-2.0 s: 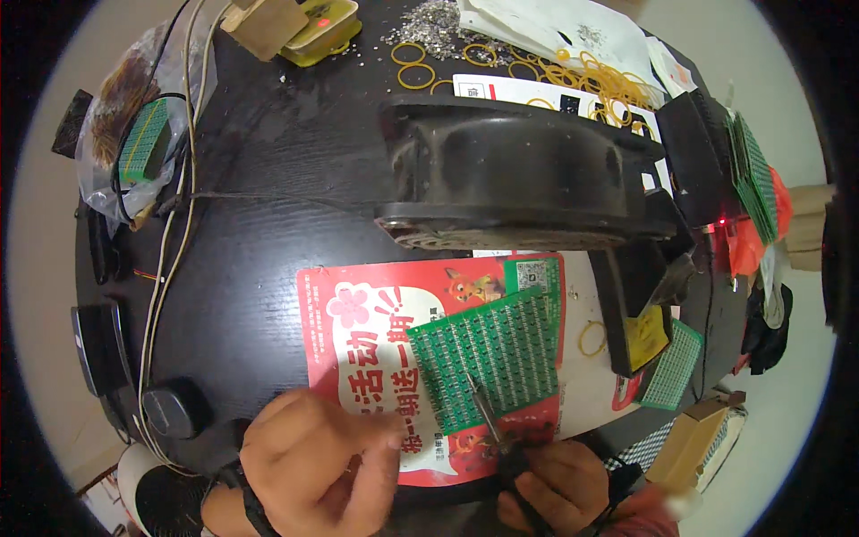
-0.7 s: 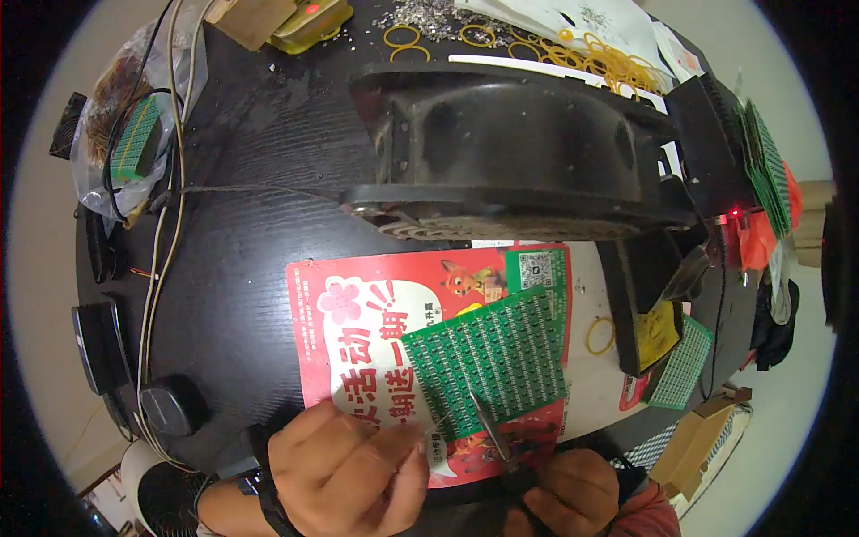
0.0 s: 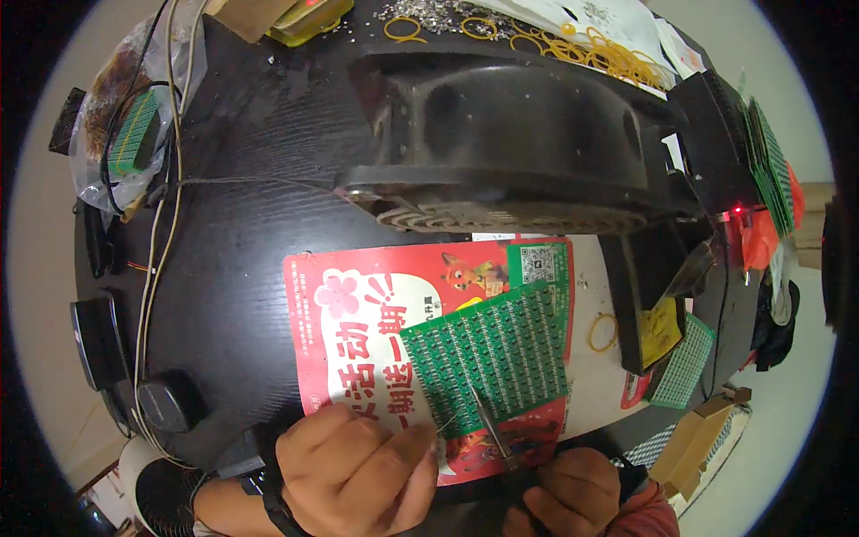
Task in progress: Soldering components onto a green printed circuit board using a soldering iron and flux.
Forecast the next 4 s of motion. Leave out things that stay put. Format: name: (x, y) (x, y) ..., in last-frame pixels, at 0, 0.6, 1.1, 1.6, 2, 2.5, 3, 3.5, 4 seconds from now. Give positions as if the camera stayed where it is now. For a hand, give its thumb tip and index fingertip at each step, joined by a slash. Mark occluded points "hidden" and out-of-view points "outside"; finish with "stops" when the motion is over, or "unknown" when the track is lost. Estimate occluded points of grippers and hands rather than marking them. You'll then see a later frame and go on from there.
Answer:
soldering iron with black handle: (517, 474) (518, 476) (518, 476) (521, 476) (557, 471) (542, 466) (539, 470) (532, 471) hidden
green printed circuit board panel: (490, 358) (490, 358) (490, 358) (490, 358) (480, 335) stops
left hand: (425, 451)/(430, 437) (429, 448)/(439, 432) (432, 451)/(443, 435) (456, 442)/(454, 423) (455, 434)/(452, 419) (398, 430)/(407, 419) (424, 438)/(437, 412) (427, 441)/(444, 414) (429, 439)/(446, 412)
right hand: (491, 512)/(502, 494) (492, 514)/(505, 494) (492, 518)/(509, 499) (497, 519)/(513, 499) (527, 516)/(542, 495) (513, 505)/(530, 479) stops

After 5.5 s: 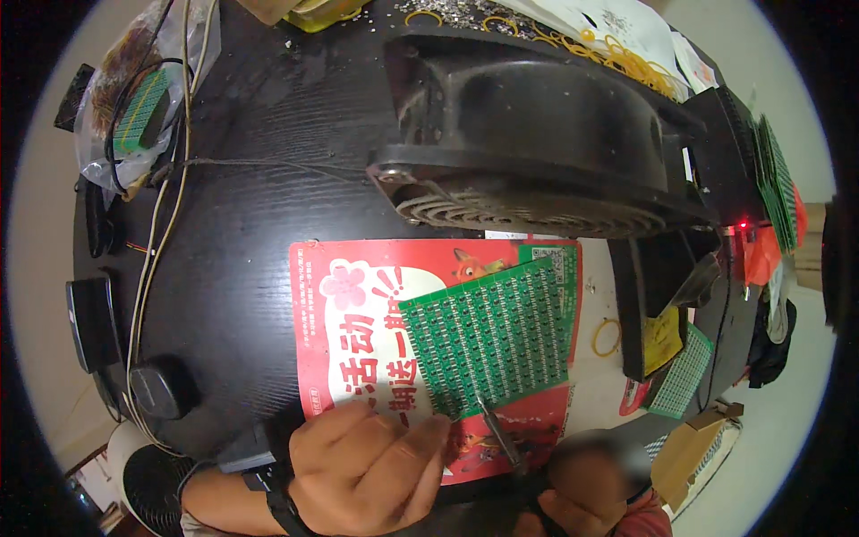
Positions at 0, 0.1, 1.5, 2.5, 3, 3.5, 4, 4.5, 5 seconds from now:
soldering iron with black handle: hidden hidden hidden (535, 485) (547, 488) (722, 365) (586, 464) (574, 464) (569, 461)
thin silver solder wire: hidden hidden hidden hidden hidden (182, 409) (435, 429) (436, 429) (442, 424)
left hand: (432, 440)/(444, 426) (433, 444)/(444, 429) (437, 448)/(454, 435) (437, 444)/(448, 433) (415, 446)/(418, 436) (199, 408)/(192, 404) (423, 444)/(424, 437) (414, 446)/(414, 448) (421, 445)/(431, 439)

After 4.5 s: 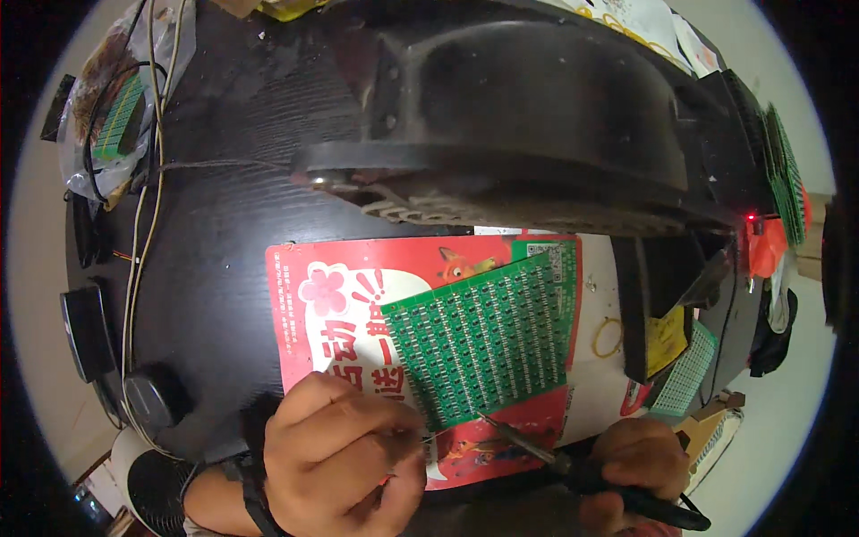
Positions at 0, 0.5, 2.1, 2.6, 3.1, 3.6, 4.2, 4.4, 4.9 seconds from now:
soldering iron with black handle: (574, 470) (569, 468) (571, 462) (572, 463) (621, 468) (738, 382) (606, 468) (541, 438) (529, 437)
thin silver solder wire: (429, 438) (436, 432) hidden hidden hidden (236, 423) (389, 401) (373, 389) (387, 390)
green printed circuit board panel: (479, 342) (479, 342) (481, 340) (491, 360) stops
left hand: (406, 455)/(406, 458) (415, 453)/(424, 449) (423, 448)/(428, 433) (425, 450)/(414, 451) (439, 463)/(439, 458) (196, 453)/(190, 431) (363, 409)/(371, 402) (349, 406)/(349, 400) (358, 408)/(358, 407)
right hand: (571, 511)/(602, 459) (577, 487)/(598, 443) (573, 490)/(588, 455) (569, 493)/(591, 458) (618, 493)/(640, 454) (694, 420)/(739, 381) outside/(610, 498) (501, 490)/(522, 463) (495, 475)/(524, 454)

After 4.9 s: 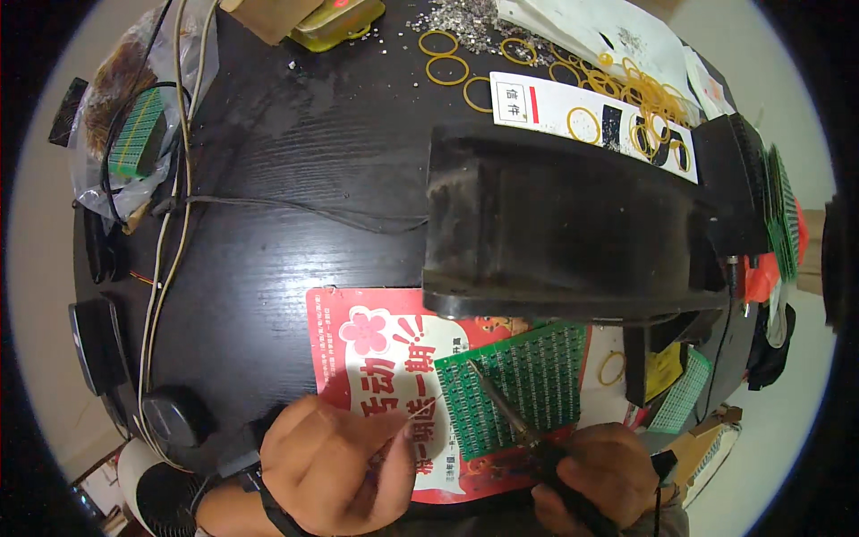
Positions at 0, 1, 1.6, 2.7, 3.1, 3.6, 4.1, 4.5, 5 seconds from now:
soldering iron with black handle: (542, 454) (529, 455) (526, 459) (526, 466) (526, 469) (527, 473) (528, 473) (523, 467) (526, 478)
thin silver solder wire: (419, 416) (380, 416) (408, 425) (420, 424) (426, 424) (432, 422) (417, 423) (398, 429) (420, 441)
left hand: (391, 432)/(394, 432) (358, 428)/(345, 417) (384, 448)/(387, 438) (395, 451)/(406, 434) (404, 451)/(411, 429) (410, 453)/(422, 427) (399, 451)/(409, 428) (365, 456)/(375, 440) (402, 462)/(410, 451)
right hand: (511, 487)/(539, 468) (496, 492)/(528, 466) (498, 496)/(529, 471) (497, 496)/(522, 481) (498, 497)/(518, 484) (495, 501)/(522, 487) (495, 503)/(524, 488) (494, 502)/(522, 488) (498, 501)/(529, 492)

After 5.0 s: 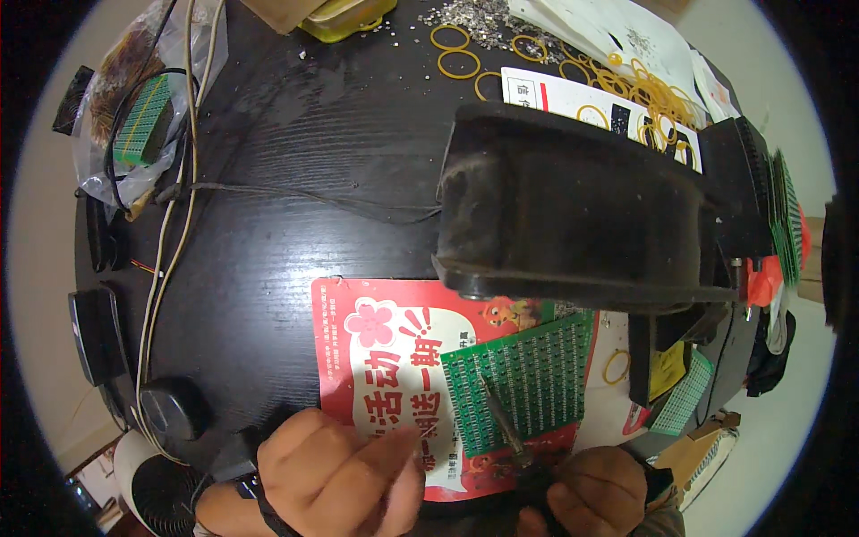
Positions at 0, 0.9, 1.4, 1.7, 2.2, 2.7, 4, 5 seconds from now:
thin silver solder wire: (427, 432) (438, 425) (439, 425) (401, 442) (264, 451) (418, 448) (436, 437) (450, 439)
left hand: (407, 454)/(417, 442) (417, 449)/(425, 435) (417, 452)/(430, 431) (396, 442)/(381, 434) (206, 451)/(199, 434) (395, 464)/(400, 450) (410, 457)/(423, 444) (421, 455)/(445, 439)
right hand: (501, 497)/(533, 488) (496, 492)/(524, 478) (497, 512)/(520, 498) (499, 509)/(521, 492) (494, 497)/(513, 483) (497, 496)/(515, 482) (498, 496)/(517, 486) (496, 516)/(513, 504)

